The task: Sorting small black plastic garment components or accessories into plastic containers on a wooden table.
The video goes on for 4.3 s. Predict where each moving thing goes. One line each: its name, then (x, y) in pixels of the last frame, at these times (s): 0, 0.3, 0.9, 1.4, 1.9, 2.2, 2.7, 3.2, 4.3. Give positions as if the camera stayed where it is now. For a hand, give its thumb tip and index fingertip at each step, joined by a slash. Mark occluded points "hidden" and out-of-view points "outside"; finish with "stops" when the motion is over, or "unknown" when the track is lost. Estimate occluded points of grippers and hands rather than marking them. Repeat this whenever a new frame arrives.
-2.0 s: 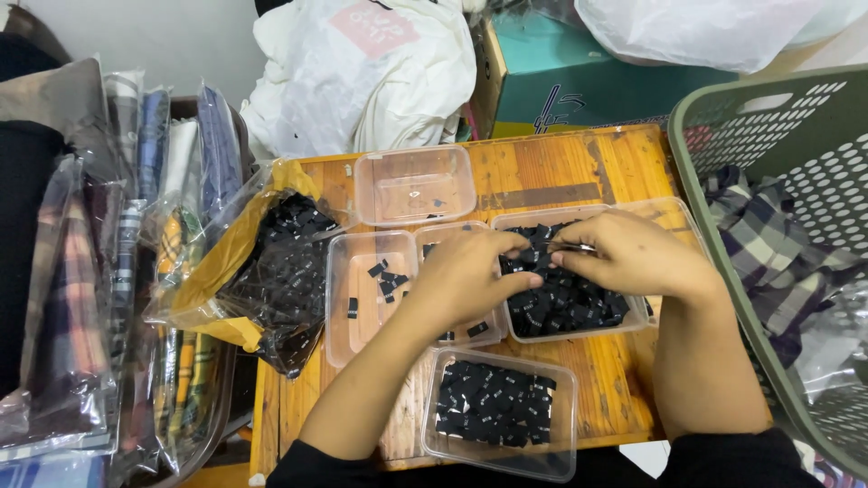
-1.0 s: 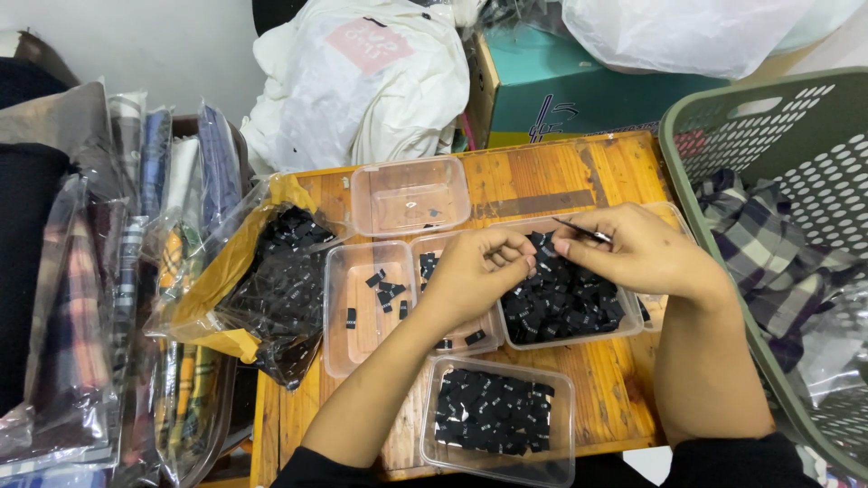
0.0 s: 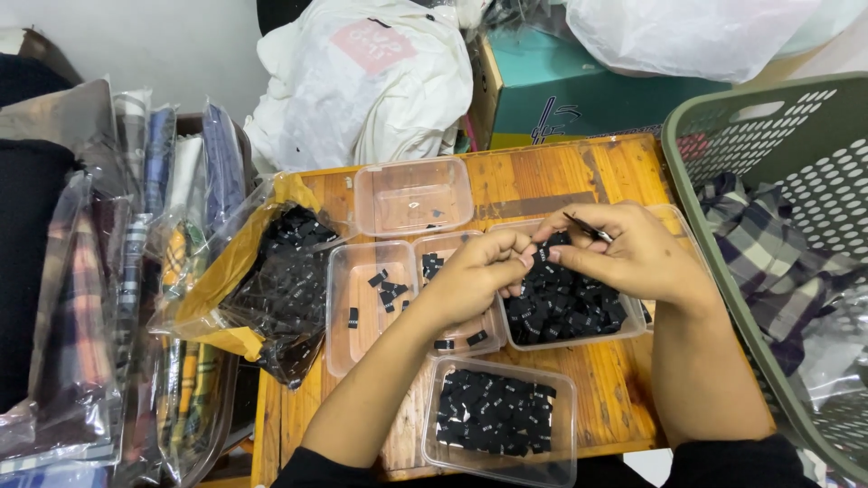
black thread snips: (587, 228) (585, 230) (596, 213) (547, 247) (538, 244) stops
small black garment label: (538, 251) (534, 243) (536, 239) (524, 236) stops
left hand: (527, 263)/(537, 268) (526, 255)/(539, 263) (533, 243)/(533, 232) (522, 243)/(520, 234) (523, 245)/(521, 241) stops
right hand: (549, 256)/(538, 241) (546, 252)/(539, 246) (547, 217)/(541, 214) (553, 219)/(548, 273) (544, 219)/(556, 273) stops

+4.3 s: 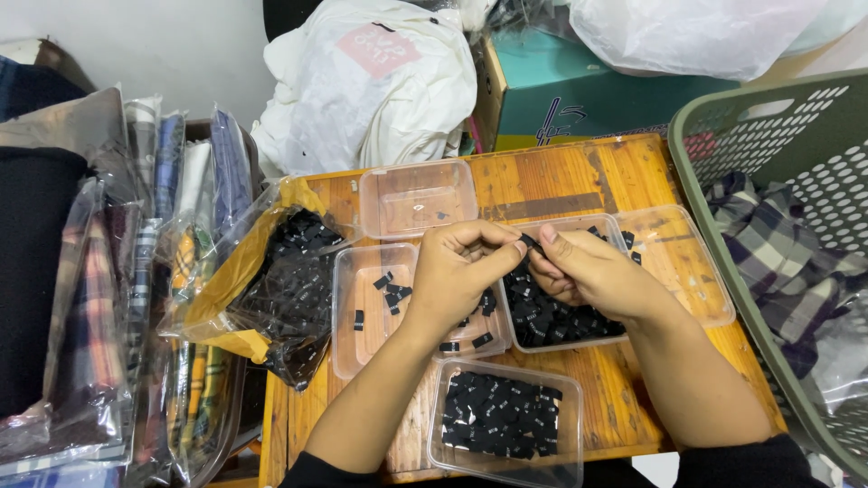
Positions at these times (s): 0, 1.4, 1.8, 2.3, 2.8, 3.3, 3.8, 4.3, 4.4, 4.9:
black thread snips: (536, 245) (560, 368) (612, 375) (606, 403) (522, 410) (572, 406) (568, 453) (567, 439) stops
clear plastic tub of black labels: (506, 422) (506, 422) (505, 424) (457, 429) (390, 417) (385, 425) stops
small black garment label: (523, 239) (521, 354) hidden hidden hidden hidden (537, 418) stops
left hand: (523, 249)/(522, 244) (532, 361)/(528, 350) outside/(535, 479) outside outside/(417, 483) (544, 442)/(545, 431) (539, 421)/(543, 422) stops
right hand: (544, 219)/(557, 274) (553, 337)/(543, 375) (625, 365)/(585, 381) (631, 412)/(579, 398) (529, 402)/(515, 425) (568, 381)/(558, 416) (572, 435)/(553, 458) (567, 420)/(555, 444) (565, 418)/(556, 446) (564, 419)/(559, 451)

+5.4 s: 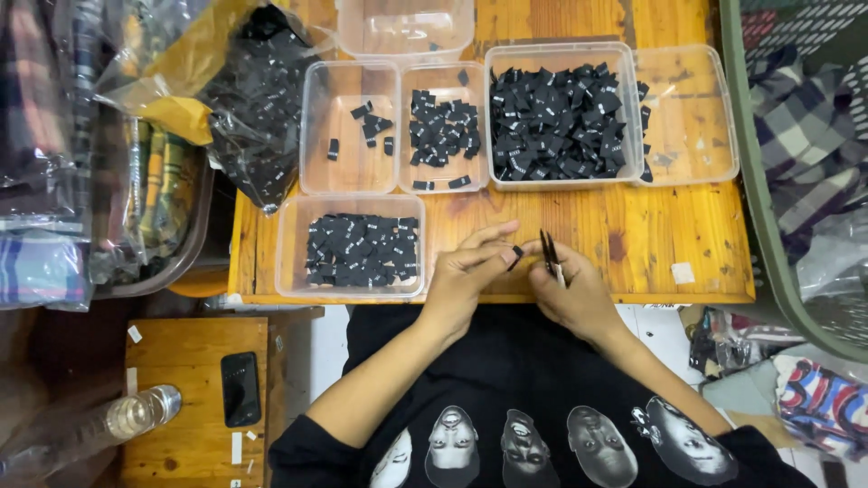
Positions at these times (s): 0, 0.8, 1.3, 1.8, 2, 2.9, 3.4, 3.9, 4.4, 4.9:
black thread snips: (552, 259) (565, 237) (559, 247) (538, 249) (539, 248) (545, 238) stops
small black garment label: (515, 253) (526, 249) (511, 244) (518, 228) stops
left hand: (516, 252)/(518, 240) (518, 253)/(518, 247) (518, 243)/(517, 238) (516, 229)/(514, 227) (522, 228)/(519, 224) (545, 225)/(541, 220) (544, 223)/(538, 216) (548, 225)/(543, 220) (544, 226)/(541, 221) (539, 224)/(535, 219)
right hand: (535, 265)/(522, 257) (537, 245)/(535, 242) (560, 226)/(531, 247) (542, 224)/(528, 268) (544, 220)/(532, 266) (552, 216)/(542, 262) stops

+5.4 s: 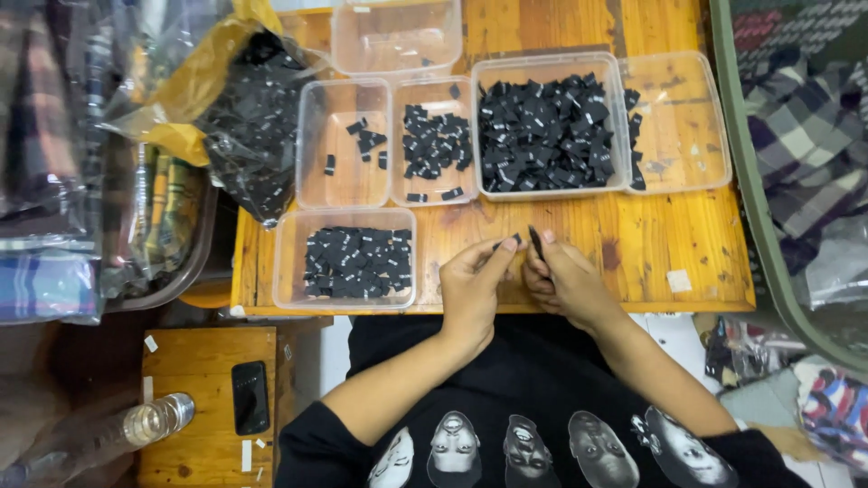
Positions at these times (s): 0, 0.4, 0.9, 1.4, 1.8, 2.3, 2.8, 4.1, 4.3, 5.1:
black thread snips: (538, 247) (542, 260) (547, 260) (543, 121) (510, 150) (519, 137) (522, 131) (544, 182) (535, 178) (502, 218)
small black garment label: (511, 240) (380, 196) (366, 185) (354, 176) stops
small black garment label: hidden hidden hidden hidden hidden hidden hidden (495, 223) (490, 218) (469, 216)
left hand: (512, 242)/(511, 238) (376, 201)/(375, 225) (365, 190)/(362, 173) (483, 232)/(487, 218) (546, 255)/(553, 250) (530, 250)/(538, 250) (531, 258)/(539, 256) (495, 226)/(501, 222) (498, 228)/(498, 223) (472, 221)/(473, 225)
right hand: (545, 225)/(540, 273) (545, 236)/(538, 279) (556, 230)/(542, 275) (527, 144)/(527, 134) (501, 166)/(492, 147) (508, 150)/(501, 141) (506, 142)/(501, 136) (508, 222)/(496, 216) (497, 218)/(495, 217) (492, 197)/(524, 244)

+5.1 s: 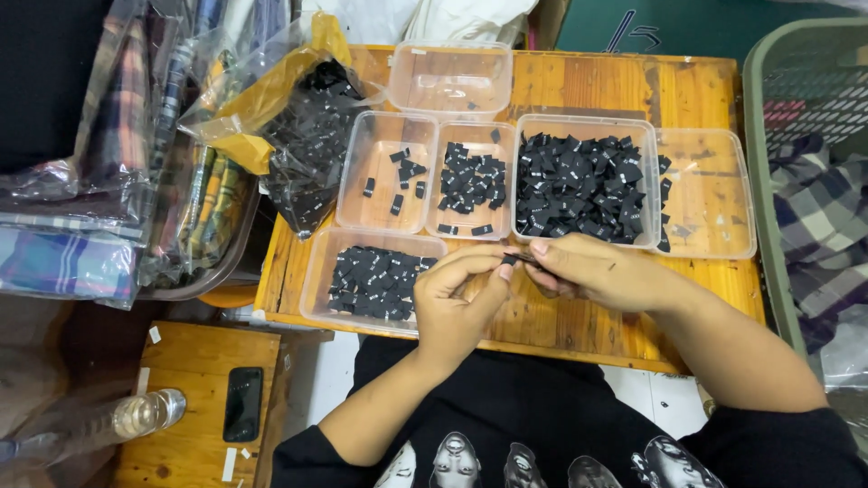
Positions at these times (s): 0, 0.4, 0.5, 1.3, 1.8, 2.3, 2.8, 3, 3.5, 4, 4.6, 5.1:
black thread snips: (537, 264) (527, 261) (527, 261) (522, 262) (519, 261) (515, 263) stops
left hand: (513, 264)/(512, 268) (508, 262)/(510, 263) (507, 263)/(509, 263) (503, 265)/(505, 268) (500, 264)/(503, 268) (498, 266)/(501, 272) (495, 267)/(499, 271) (494, 267)/(498, 273) (497, 267)/(499, 273) stops
right hand: (531, 243)/(555, 291) (522, 242)/(554, 286) (522, 241)/(555, 285) (517, 241)/(552, 281) (515, 240)/(547, 282) (510, 244)/(542, 283) stops

